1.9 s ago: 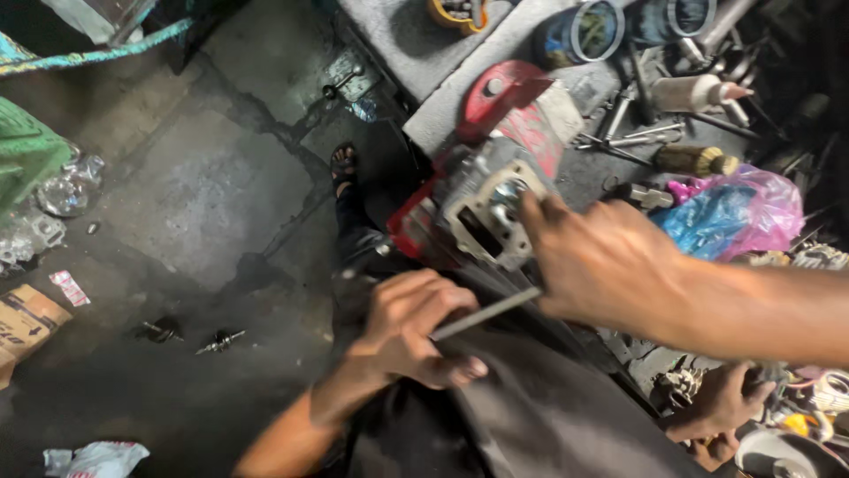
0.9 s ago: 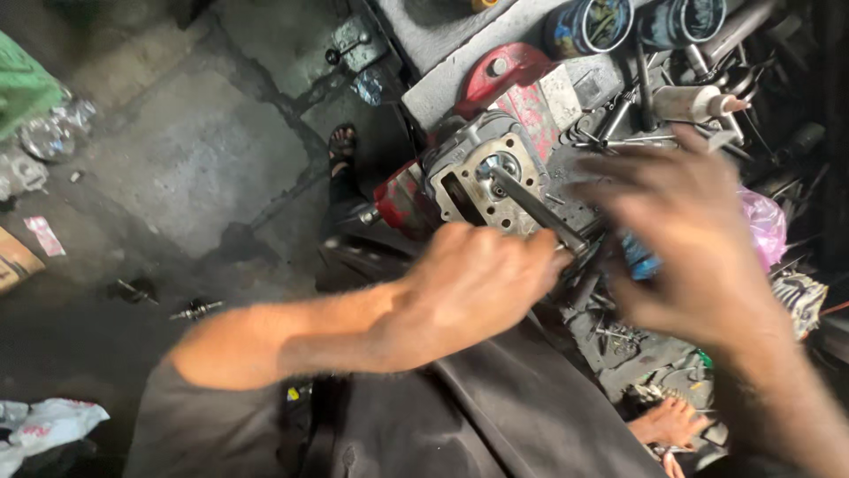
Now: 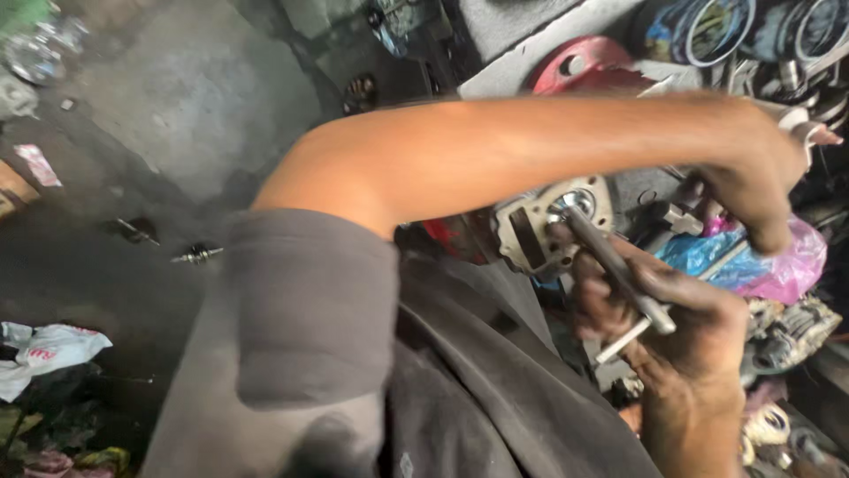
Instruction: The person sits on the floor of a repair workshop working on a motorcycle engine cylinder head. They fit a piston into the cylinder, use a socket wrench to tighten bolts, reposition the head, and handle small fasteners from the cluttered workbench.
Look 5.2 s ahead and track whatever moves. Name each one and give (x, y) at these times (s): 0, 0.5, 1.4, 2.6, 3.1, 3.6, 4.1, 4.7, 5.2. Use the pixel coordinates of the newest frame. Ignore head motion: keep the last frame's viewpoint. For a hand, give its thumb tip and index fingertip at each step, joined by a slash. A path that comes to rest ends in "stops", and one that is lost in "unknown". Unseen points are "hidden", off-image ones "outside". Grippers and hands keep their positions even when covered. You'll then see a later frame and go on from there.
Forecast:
steel T-handle valve seat cutter: (616, 268) (582, 249) (599, 257) (583, 283) (575, 269) (559, 297) (578, 269) (559, 275) (579, 281)
left hand: (776, 254)/(712, 212) (530, 358)/(484, 341) (805, 219)/(689, 185) (733, 244)/(691, 219) (531, 338)/(489, 329) (499, 348)/(513, 286) (754, 203)/(678, 185) (491, 368)/(479, 323) (704, 279)/(699, 230)
right hand: (656, 284)/(592, 245) (605, 297)/(609, 248) (688, 290)/(681, 235) (622, 284)/(560, 249) (630, 326)/(628, 246) (561, 338)/(585, 255) (695, 294)/(659, 257) (572, 302)/(573, 238) (578, 308)/(566, 294)

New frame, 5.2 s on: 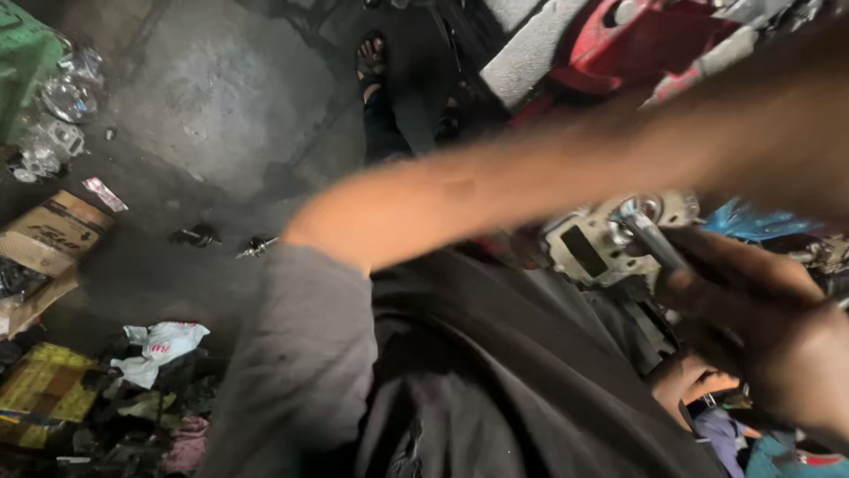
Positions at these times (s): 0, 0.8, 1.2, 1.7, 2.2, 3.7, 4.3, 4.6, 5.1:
steel T-handle valve seat cutter: (670, 255) (654, 281) (676, 336) (665, 240) (639, 288) (646, 287) (677, 257) (784, 346) (814, 243)
left hand: outside/(846, 177) (619, 389)/(562, 351) (730, 369)/(736, 274) outside/(755, 163) (579, 363)/(530, 349) (595, 400)/(563, 333) (777, 241)/(722, 203) outside (352, 155)/(345, 151)
right hand: (672, 290)/(651, 266) (680, 306)/(668, 232) (646, 336)/(649, 264) (813, 298)/(788, 221) (686, 283)/(672, 222) (661, 306)/(665, 224) (720, 253)/(618, 225) outside/(831, 438) (761, 271)/(762, 233)

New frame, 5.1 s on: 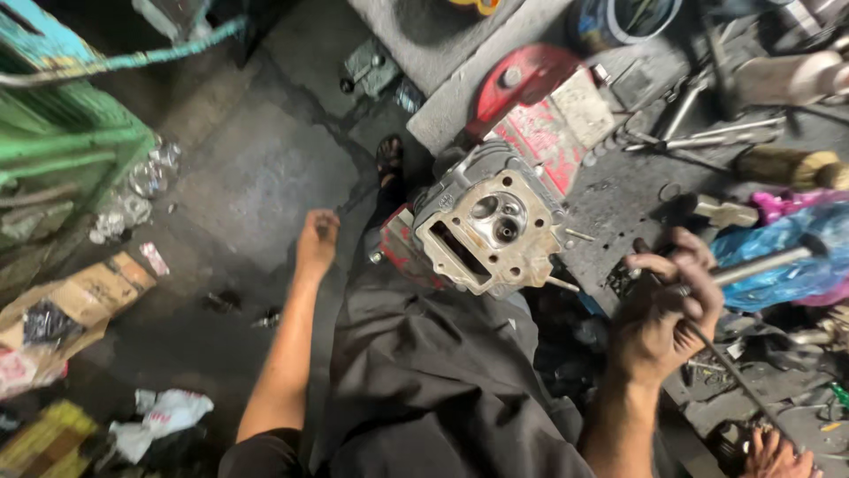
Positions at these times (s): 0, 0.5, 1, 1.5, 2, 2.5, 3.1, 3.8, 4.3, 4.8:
steel T-handle valve seat cutter: (743, 270) (667, 241) (733, 252) (689, 259) (666, 254) (611, 295) (572, 328) (441, 406) (388, 379) (405, 336)
dark greasy rag: hidden hidden (805, 368) (805, 368) (805, 368) (805, 368) (714, 337) (614, 450) (410, 386) (428, 338)
left hand: (339, 214)/(334, 211) (324, 265)/(322, 263) (423, 191)/(422, 110) (360, 141)/(363, 159) (387, 191)/(401, 203) (628, 367)/(603, 262) (580, 354)/(585, 320) (427, 408)/(455, 402) (374, 396)/(398, 388) (429, 355)/(426, 320)
right hand: (693, 301)/(694, 265) (655, 266)/(674, 239) (703, 286)/(746, 234) (665, 286)/(700, 236) (647, 277)/(679, 224) (573, 349)/(652, 280) (705, 334)/(732, 335) (617, 432)/(621, 398) (393, 389)/(397, 357) (429, 344)/(440, 327)

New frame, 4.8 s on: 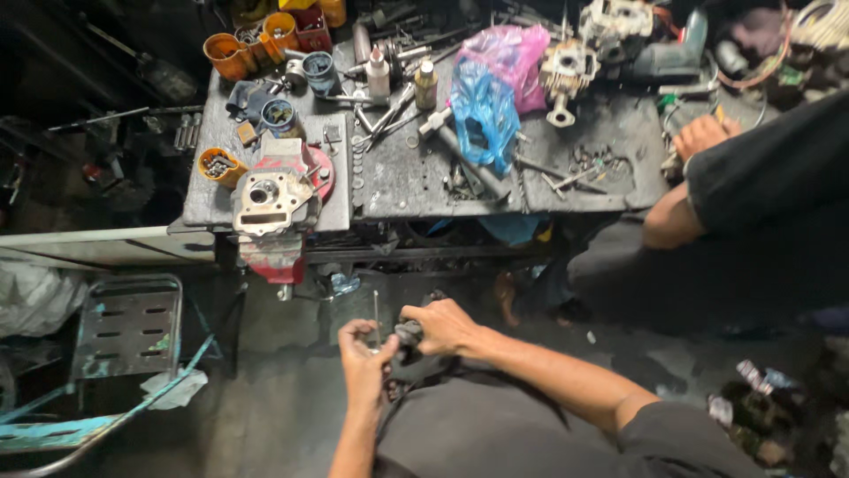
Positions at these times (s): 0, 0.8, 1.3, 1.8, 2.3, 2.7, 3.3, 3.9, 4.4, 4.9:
steel T-handle valve seat cutter: (382, 345) (411, 272) (391, 320) (351, 337) (348, 355) (345, 376) (403, 349) (407, 193) (521, 43) hidden
dark greasy rag: (409, 339) (426, 274) (433, 159) (416, 154) stops
left hand: (399, 333)/(369, 312) (408, 261)/(406, 266) (364, 303)/(376, 320) (308, 323)/(328, 335) (304, 339)/(321, 355) (308, 360)/(323, 378) (376, 320)/(387, 316) (395, 176)/(378, 155) (389, 193)/(390, 187) (403, 162)/(400, 158)
right hand: (416, 343)/(407, 323) (428, 283)/(424, 263) (442, 191)/(451, 139) (369, 314)/(380, 342) (381, 347)/(379, 351) (378, 364)/(367, 358) (413, 357)/(412, 347) (412, 204)/(396, 213) (526, 25)/(529, 23) (515, 19)/(509, 16)

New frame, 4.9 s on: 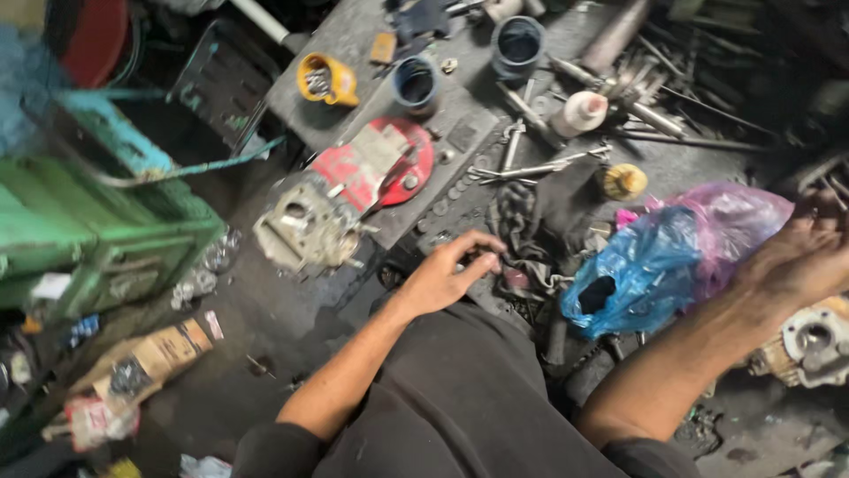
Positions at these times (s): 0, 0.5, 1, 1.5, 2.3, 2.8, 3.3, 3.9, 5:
small steel engine valve: hidden hidden (500, 173) (401, 213) (395, 212) (364, 183) (356, 180) (319, 215) (329, 203)
left hand: (490, 260)/(497, 244) (434, 329)/(448, 318) (313, 216)/(282, 158) (251, 155)/(241, 135) (281, 134)/(272, 107) (302, 139)/(319, 131) (314, 177)/(337, 154) (322, 170)/(343, 159) (311, 172)/(329, 145)
right hand: outside (456, 162)/(466, 136) (511, 156)/(529, 133) (391, 218)/(413, 189) (378, 216)/(389, 202) (354, 190)/(368, 192) (351, 186)/(360, 189) (328, 236)/(324, 224) (322, 228)/(331, 208)

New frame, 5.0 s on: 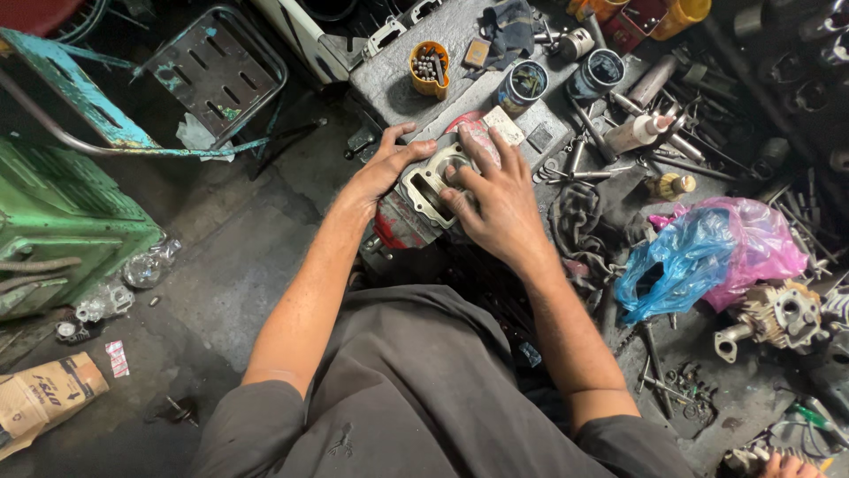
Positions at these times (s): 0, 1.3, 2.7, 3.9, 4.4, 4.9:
right hand: (445, 196)/(452, 178) (438, 205)/(452, 180) (444, 214)/(451, 181) (436, 211)/(448, 181) (453, 197)/(446, 177) (454, 170)/(465, 145)

